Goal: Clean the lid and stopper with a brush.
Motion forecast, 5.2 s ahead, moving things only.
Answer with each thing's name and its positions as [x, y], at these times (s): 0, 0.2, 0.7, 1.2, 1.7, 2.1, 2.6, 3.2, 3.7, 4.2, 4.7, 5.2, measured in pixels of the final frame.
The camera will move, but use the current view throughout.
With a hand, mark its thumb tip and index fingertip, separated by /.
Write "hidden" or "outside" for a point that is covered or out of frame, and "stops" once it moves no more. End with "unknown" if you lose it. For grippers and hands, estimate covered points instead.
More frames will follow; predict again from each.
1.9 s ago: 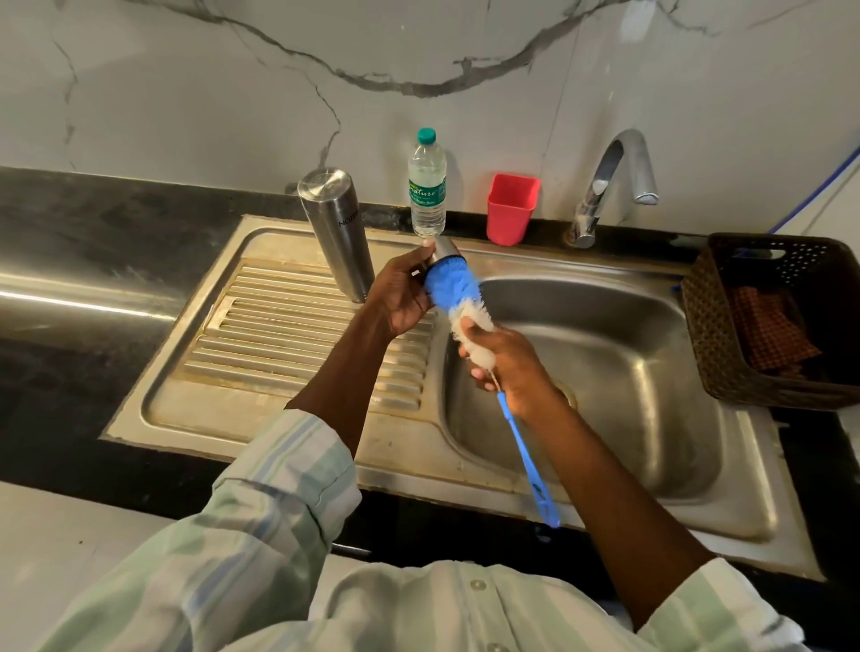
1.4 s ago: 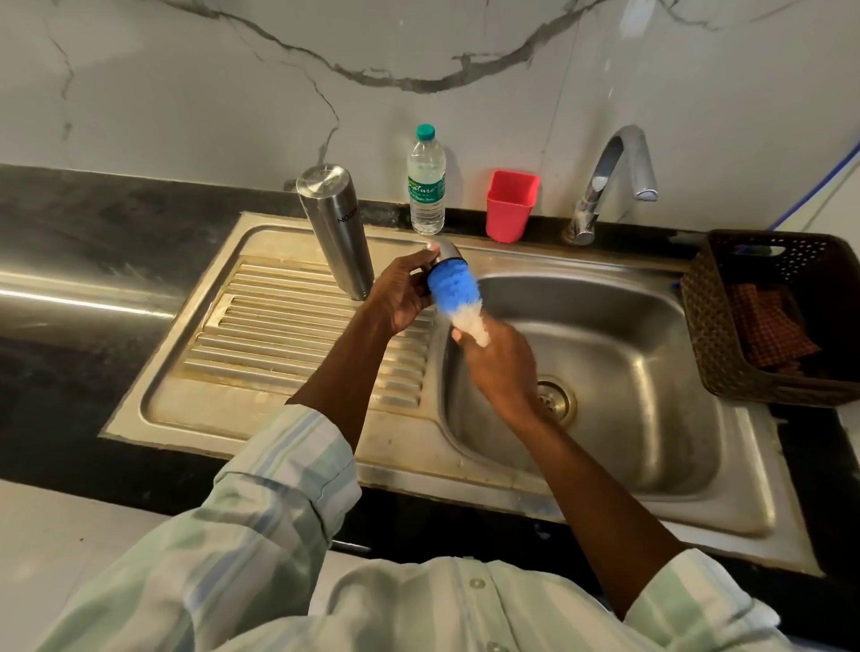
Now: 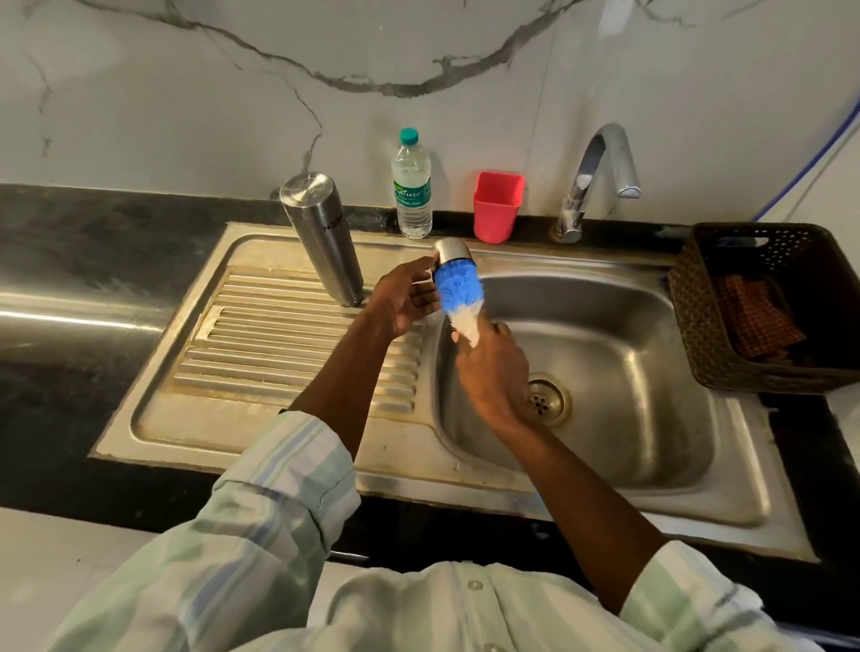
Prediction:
blue and white bottle brush: [465, 317] [465, 321] [495, 328] [539, 349] [510, 318] [523, 311] [525, 311] [511, 305] [522, 305] [507, 304] [499, 305] [507, 312]
steel cup-shaped flask lid: [453, 253] [452, 256] [482, 266] [464, 243] [468, 282] [473, 275] [478, 278] [464, 265] [480, 276] [458, 284] [454, 286] [468, 267]
left hand: [441, 261]/[440, 278] [460, 259]/[453, 273] [499, 259]/[488, 275] [459, 229]/[470, 244] [476, 262]/[496, 267] [468, 230]/[480, 256] [474, 253]/[487, 272] [474, 278]/[485, 278] [470, 282]/[484, 280] [441, 279]/[452, 275] [448, 277]/[459, 273] [451, 266]/[461, 259]
right hand: [463, 335]/[481, 314] [461, 340]/[476, 316] [489, 343]/[498, 332] [539, 344]/[527, 354] [503, 328]/[527, 299] [515, 316]/[525, 295] [517, 308]/[517, 299] [505, 306]/[513, 290] [515, 301]/[508, 310] [494, 300]/[488, 305] [490, 303]/[493, 295] [505, 296]/[493, 307]

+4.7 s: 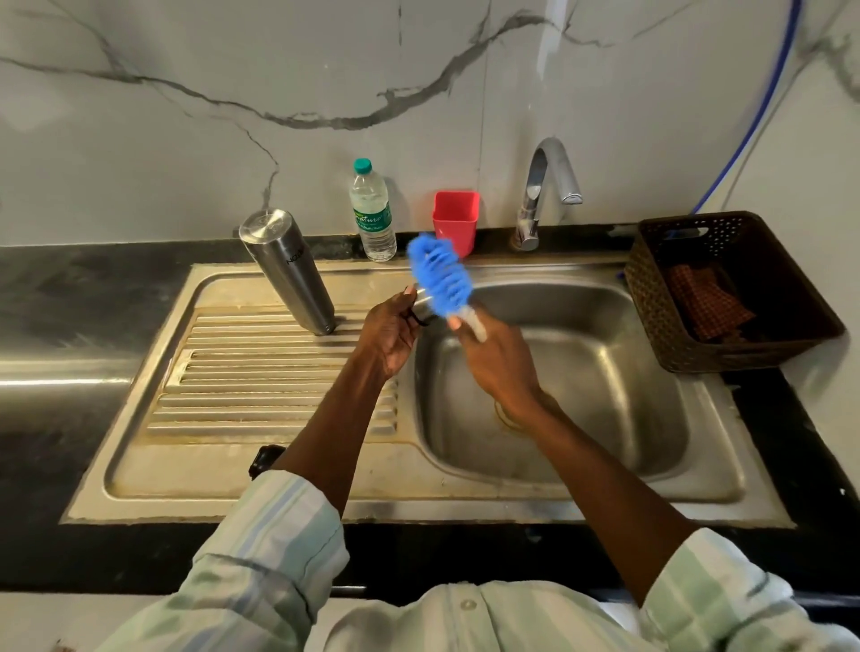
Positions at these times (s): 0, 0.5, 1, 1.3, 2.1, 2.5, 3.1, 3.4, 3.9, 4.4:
blue and white bottle brush: [466, 317] [475, 323] [472, 331] [470, 324] [469, 310] [451, 310] [449, 324] [448, 335] [460, 328] [445, 318]
steel cup-shaped flask lid: [422, 304] [433, 284] [446, 278] [447, 278] [435, 284] [432, 320] [405, 297] [404, 289] [435, 286] [409, 305]
left hand: [415, 295]/[426, 291] [416, 284]/[426, 277] [450, 289]/[457, 286] [453, 297]/[462, 304] [441, 286]/[448, 301] [437, 313]/[451, 310] [387, 295]/[403, 286] [400, 294]/[405, 288] [445, 304]/[450, 298] [411, 305]/[420, 302]
right hand: [457, 316]/[460, 308] [471, 308]/[461, 320] [469, 306]/[454, 322] [470, 306]/[455, 313] [474, 291]/[458, 311] [449, 309]/[454, 297] [446, 314]/[441, 316] [447, 308]/[439, 320] [458, 301]/[449, 314] [436, 314]/[432, 318]

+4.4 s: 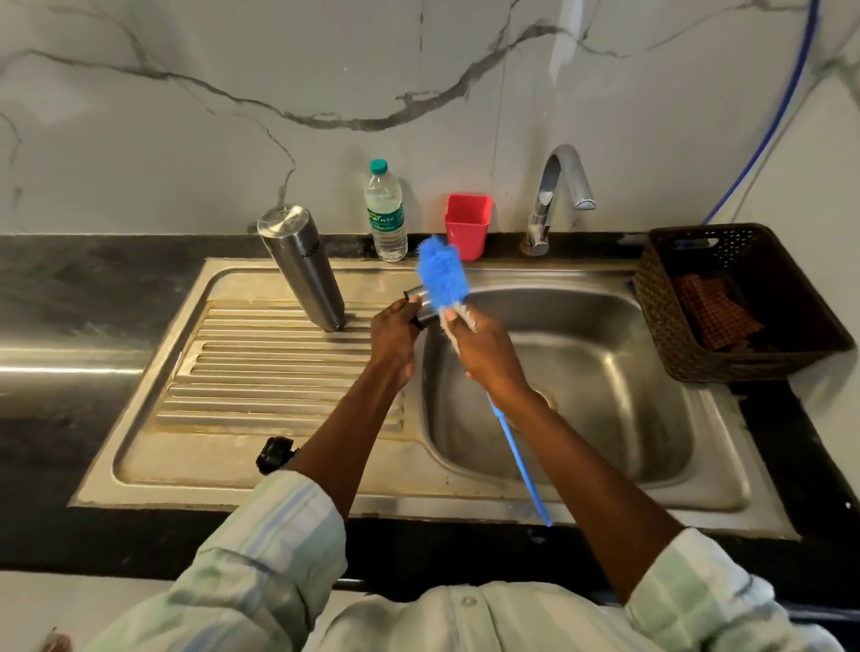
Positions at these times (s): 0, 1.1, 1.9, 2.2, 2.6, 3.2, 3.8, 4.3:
blue and white bottle brush: [456, 317] [473, 314] [444, 327] [440, 356] [417, 366] [413, 371] [393, 387] [427, 367]
steel cup-shaped flask lid: [421, 304] [436, 316] [409, 321] [382, 329] [352, 353] [347, 358] stops
black flask stopper: [275, 454] [275, 454] [275, 454] [275, 454] [275, 454] [275, 454] [314, 412] [348, 375]
left hand: [422, 304]/[431, 301] [425, 310]/[434, 306] [402, 313]/[410, 310] [392, 342]/[386, 321] [372, 364]/[354, 341] [367, 367]/[339, 366] [311, 428]/[249, 433] [381, 371]/[349, 367]
right hand: [448, 313]/[442, 317] [465, 309]/[461, 313] [438, 322]/[434, 324] [439, 339]/[435, 340] [414, 346]/[412, 349] [409, 352]/[409, 354] [388, 366]/[382, 379] [426, 342]/[416, 359]

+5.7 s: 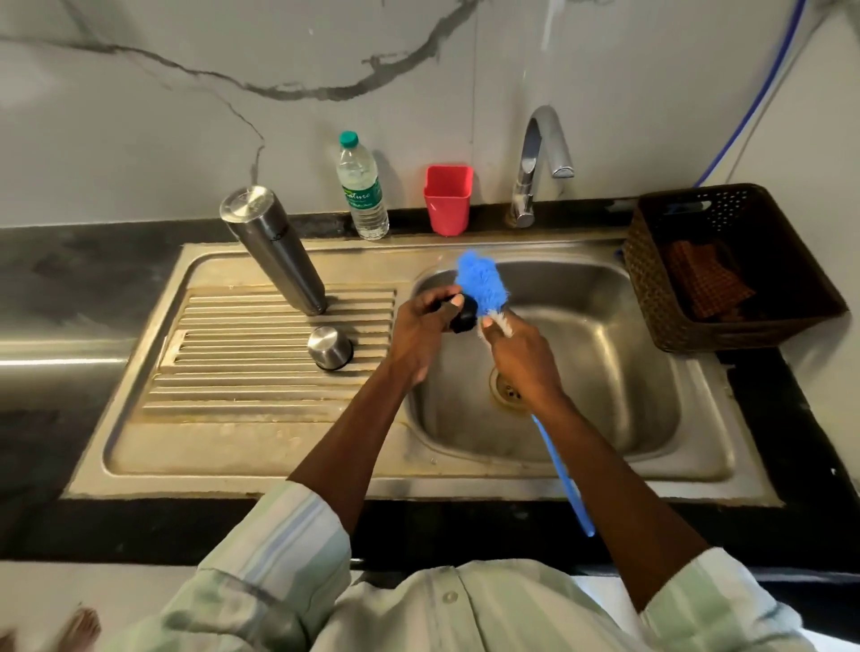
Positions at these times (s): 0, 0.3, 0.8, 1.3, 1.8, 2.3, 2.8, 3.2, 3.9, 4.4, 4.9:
blue and white bottle brush: [496, 319] [484, 338] [480, 346] [460, 359] [472, 330] [504, 328] [501, 282] [469, 298] [475, 314] [479, 313] [490, 328]
black flask stopper: [461, 313] [448, 320] [444, 326] [430, 322] [440, 332] [477, 334] [467, 305] [442, 307] [448, 307] [456, 312] [445, 314]
left hand: [456, 303]/[457, 292] [443, 311]/[443, 312] [439, 316]/[438, 314] [429, 305]/[425, 310] [441, 310]/[456, 313] [462, 282]/[489, 305] [451, 270]/[467, 284] [434, 273]/[457, 283] [442, 276]/[463, 285] [445, 278]/[470, 298] [462, 301]/[453, 310]
right hand: [483, 320]/[484, 306] [477, 337]/[475, 321] [469, 346]/[474, 328] [453, 353]/[452, 348] [459, 330]/[460, 322] [497, 329]/[502, 307] [489, 284]/[492, 285] [463, 297]/[465, 295] [462, 310]/[463, 309] [468, 309]/[464, 317] [486, 314]/[482, 319]

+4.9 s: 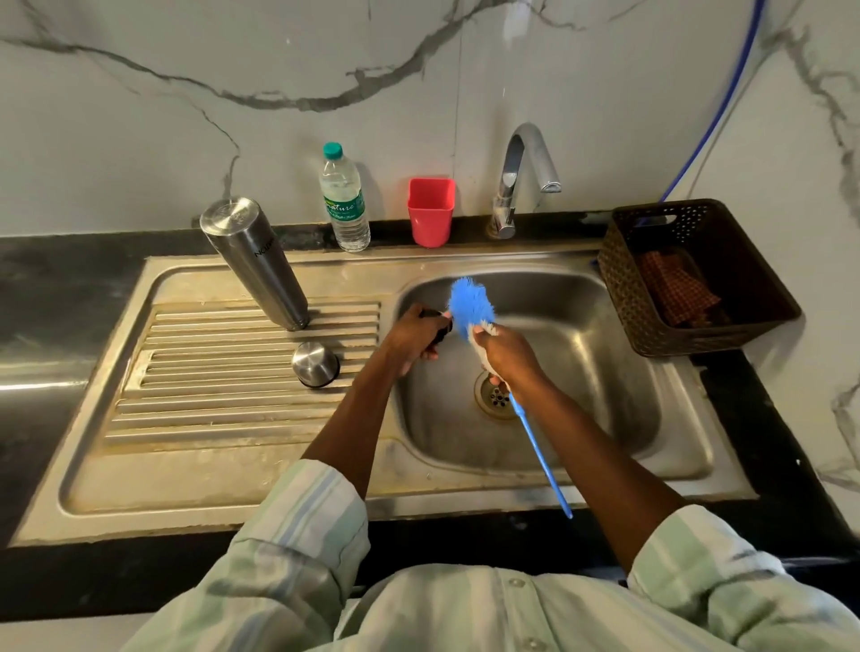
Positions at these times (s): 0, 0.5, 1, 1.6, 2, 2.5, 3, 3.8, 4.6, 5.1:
blue and white bottle brush: [480, 339] [471, 350] [480, 352] [473, 356] [470, 355] [475, 324] [467, 354] [468, 357] [428, 362] [394, 372]
black flask stopper: [435, 327] [435, 324] [440, 316] [443, 303] [423, 311] [450, 333] [434, 318] [434, 314] [366, 351] [310, 410]
left hand: [451, 313]/[441, 322] [457, 347]/[447, 326] [457, 331]/[452, 307] [451, 309]/[446, 298] [442, 311]/[432, 299] [462, 341]/[460, 317] [427, 313]/[431, 315] [452, 321]/[433, 300] [389, 359]/[358, 337] [335, 414]/[299, 392]
right hand: [476, 326]/[471, 331] [465, 337]/[461, 341] [472, 331]/[467, 339] [466, 329]/[462, 342] [468, 331]/[459, 351] [465, 314]/[463, 323] [463, 334]/[456, 340] [477, 325]/[457, 356] [423, 334]/[419, 344] [386, 351]/[385, 359]

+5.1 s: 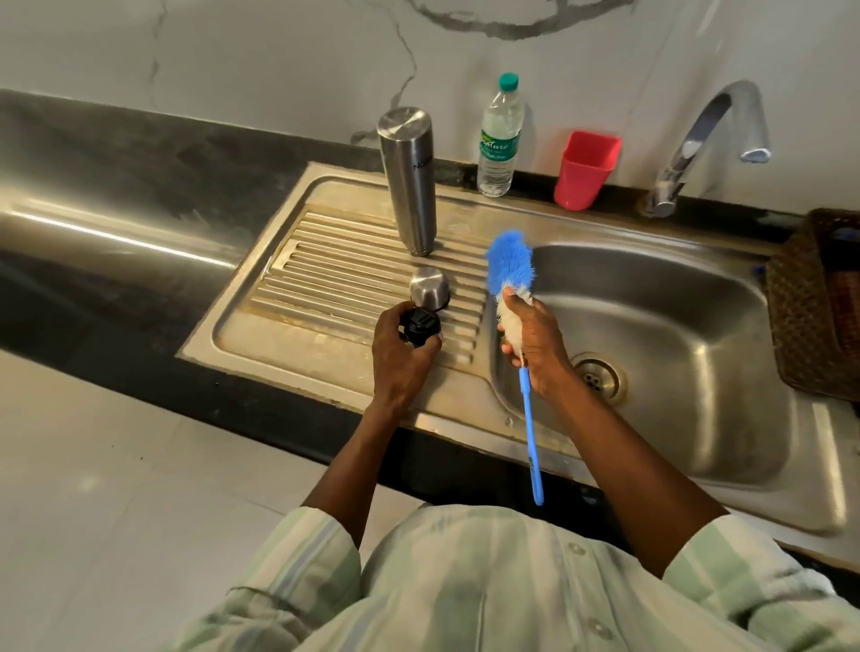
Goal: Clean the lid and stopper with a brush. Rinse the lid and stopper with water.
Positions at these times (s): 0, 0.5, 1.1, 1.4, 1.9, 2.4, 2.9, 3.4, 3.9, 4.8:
blue and white bottle brush: [512, 309] [510, 308] [552, 287] [615, 196] [682, 30] [635, 45] [607, 97] [621, 106] [619, 114] [619, 114]
black flask stopper: [419, 325] [424, 333] [426, 332] [426, 331] [426, 331] [426, 331] [426, 331] [426, 331] [426, 331] [557, 283]
left hand: [439, 336]/[413, 307] [446, 343]/[420, 310] [477, 298]/[455, 269] [517, 242]/[509, 215] [569, 184]/[569, 156] [558, 159]/[558, 132] [555, 170]/[554, 150] [547, 180]/[548, 158] [422, 252]/[425, 243] [476, 279]/[483, 271]
right hand: [507, 291]/[500, 300] [503, 298]/[505, 306] [562, 262]/[543, 258] [624, 229]/[600, 191] [677, 38]/[660, 70] [627, 51]/[631, 64] [594, 110]/[607, 118] [594, 142]/[649, 118] [468, 265]/[476, 260] [528, 291]/[562, 276]

